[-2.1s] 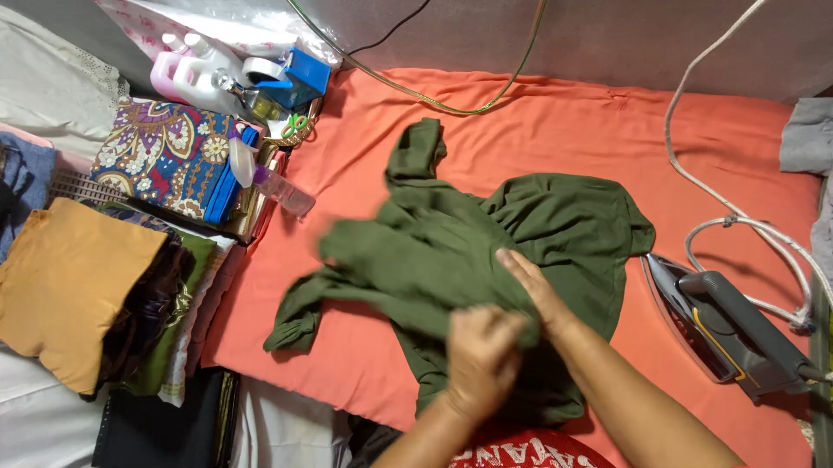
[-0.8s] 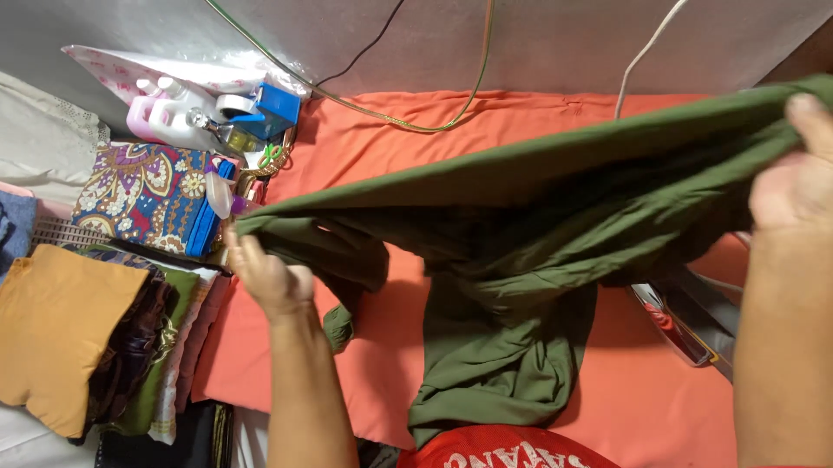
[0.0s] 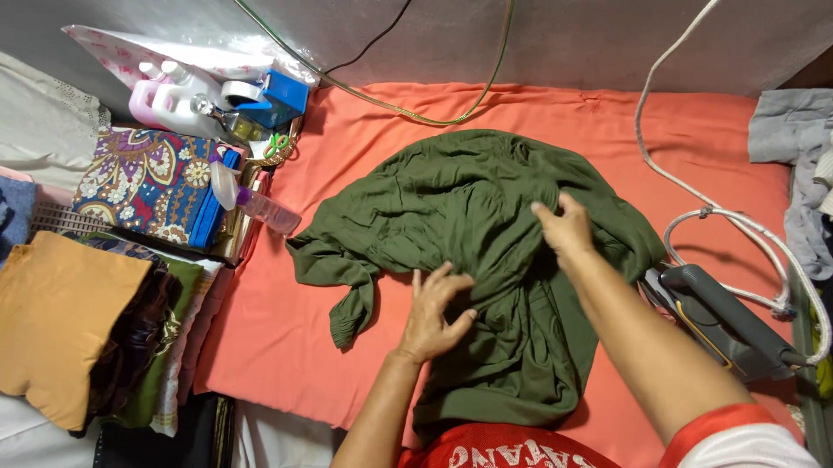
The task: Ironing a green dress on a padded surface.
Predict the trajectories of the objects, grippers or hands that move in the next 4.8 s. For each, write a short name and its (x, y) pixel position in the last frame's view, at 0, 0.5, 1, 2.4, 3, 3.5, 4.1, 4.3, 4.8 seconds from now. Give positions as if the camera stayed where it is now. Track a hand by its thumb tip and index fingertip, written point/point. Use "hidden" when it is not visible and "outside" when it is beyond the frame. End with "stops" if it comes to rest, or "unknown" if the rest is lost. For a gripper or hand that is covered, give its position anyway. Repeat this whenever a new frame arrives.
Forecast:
green dress: (482, 247) (467, 266) (468, 279) (481, 197) (467, 245) (539, 248) (513, 279) (506, 280) (502, 282)
gray electric iron: (713, 319) (713, 319) (713, 319) (713, 319) (713, 319) (713, 319) (700, 301) (705, 261) (717, 123)
left hand: (468, 313)/(465, 277) (418, 323)/(418, 285) (473, 342)/(419, 289) (339, 311)/(358, 290) (237, 332)/(264, 289) (262, 289)/(283, 256) (356, 305)/(369, 293) (364, 305)/(375, 293) (374, 306)/(373, 302)
right hand: (529, 216)/(533, 216) (462, 338)/(458, 304) (467, 225)/(464, 207) (544, 265)/(538, 250) (553, 209)/(548, 195) (717, 291)/(744, 278) (675, 286)/(696, 266) (685, 244)/(705, 228) (682, 145)/(702, 127)

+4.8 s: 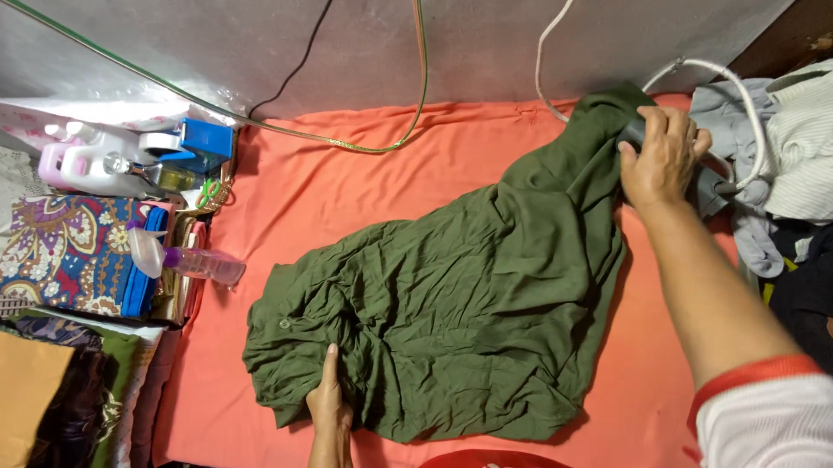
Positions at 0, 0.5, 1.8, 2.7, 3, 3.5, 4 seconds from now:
green dress: (462, 306) (486, 308) (510, 330) (533, 342) (511, 312) (553, 228) (530, 314)
gray electric iron: (644, 137) (655, 164) stops
left hand: (327, 352)/(330, 344) (293, 335)/(317, 318) (328, 380)/(364, 352) (339, 373)/(373, 353) (334, 306)/(361, 293) (249, 157)/(290, 137) (254, 343)/(265, 323)
right hand: (624, 148)/(641, 129) (718, 263)/(738, 247) (588, 421)/(584, 429) outside/(744, 419) (678, 390)/(664, 360) (804, 305)/(816, 264) (783, 422)/(805, 413)

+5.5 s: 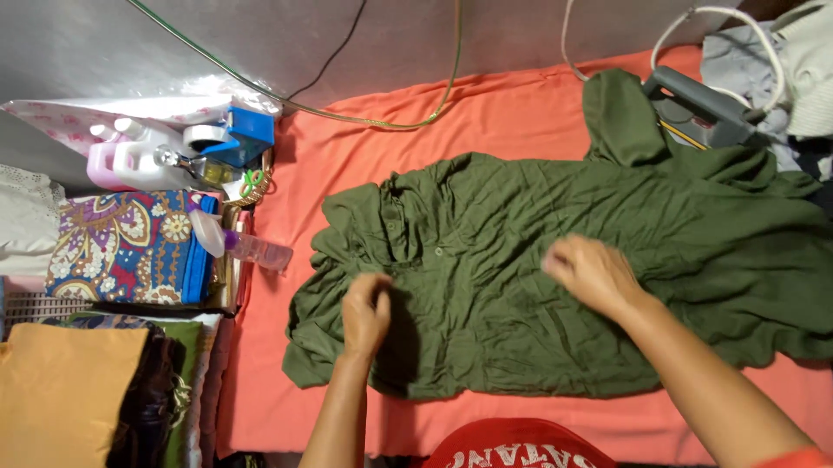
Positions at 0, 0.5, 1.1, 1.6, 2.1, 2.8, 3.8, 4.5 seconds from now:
green dress: (547, 266) (527, 272) (523, 262) (520, 235) (521, 228) (548, 249) (524, 239) (473, 241)
left hand: (387, 293)/(390, 284) (379, 229)/(377, 206) (329, 221)/(319, 205) (344, 231)/(320, 226) (263, 279)/(245, 279) (356, 295)/(355, 296) (314, 294)/(314, 297) (313, 284)/(300, 275)
right hand: (549, 265)/(556, 260) (501, 188)/(496, 164) (513, 177)/(512, 162) (508, 149)/(501, 120) (494, 297)/(495, 263) (556, 368)/(560, 345) (625, 285)/(618, 273) (444, 157)/(443, 147)

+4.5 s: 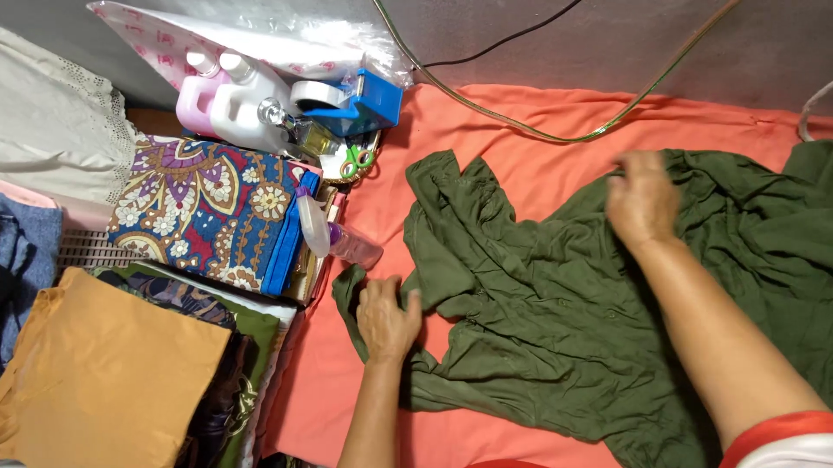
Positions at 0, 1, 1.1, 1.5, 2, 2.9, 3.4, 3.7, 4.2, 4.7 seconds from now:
green dress: (638, 306) (624, 299) (625, 297) (639, 297) (647, 299) (641, 303) (672, 275) (626, 299) (632, 295) (638, 284)
left hand: (414, 295)/(401, 279) (399, 242)/(385, 211) (414, 247)/(410, 231) (430, 243)/(429, 237) (446, 214)/(443, 191) (463, 297)/(460, 275) (481, 351)/(499, 326) (463, 350)/(429, 317) (436, 334)/(405, 319) (408, 312)/(391, 286)
right hand: (609, 183)/(610, 171) (543, 157)/(540, 132) (558, 146)/(549, 114) (592, 162)/(556, 128) (579, 117)/(586, 108) (566, 159)/(582, 127) (507, 177)/(497, 165) (540, 161)/(520, 155) (609, 186)/(598, 171) (469, 242)/(459, 223)

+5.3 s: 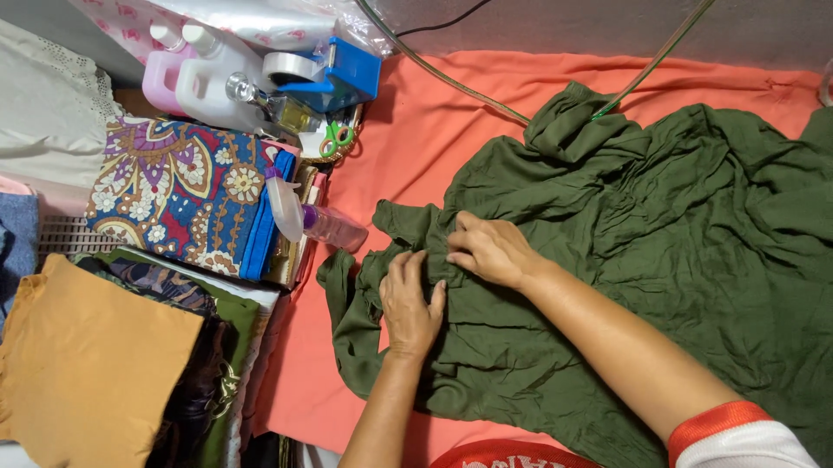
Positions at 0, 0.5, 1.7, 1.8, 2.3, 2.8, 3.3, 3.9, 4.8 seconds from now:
left hand: (443, 283)/(419, 254) (450, 312)/(433, 296) (466, 292)/(462, 286) (468, 293)/(461, 286) (472, 290)/(468, 279) (474, 290)/(473, 284) (475, 287)/(478, 281) stops
right hand: (457, 261)/(455, 246) (470, 236)/(461, 233) (476, 280)/(473, 277) (477, 280)/(475, 277) (481, 292)/(476, 279) (487, 289)/(480, 282) (489, 285)/(488, 281) stops

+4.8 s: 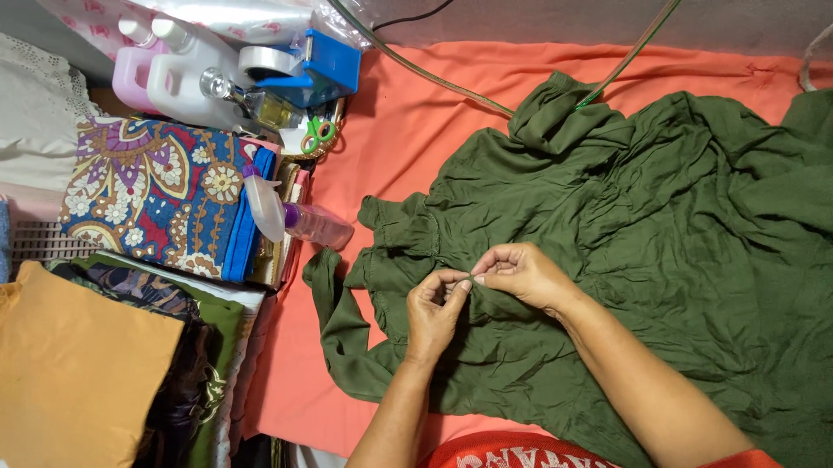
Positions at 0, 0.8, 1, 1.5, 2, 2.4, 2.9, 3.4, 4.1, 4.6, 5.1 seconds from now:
left hand: (467, 283)/(467, 278) (467, 292)/(467, 283) (467, 288)/(466, 281) (468, 277)/(463, 271) (466, 278)/(452, 274) (472, 281)/(460, 263) (448, 298)/(436, 291) (439, 301)/(439, 290) (439, 285)/(437, 284) (430, 279)/(441, 282) (449, 292)/(449, 289)
right hand: (480, 278)/(476, 273) (478, 277)/(474, 271) (478, 275)/(476, 271) (480, 281)/(474, 269) (484, 278)/(478, 271) (491, 280)/(486, 279) (498, 283)/(493, 271) (464, 271)/(464, 264) (455, 273)/(450, 269) stops

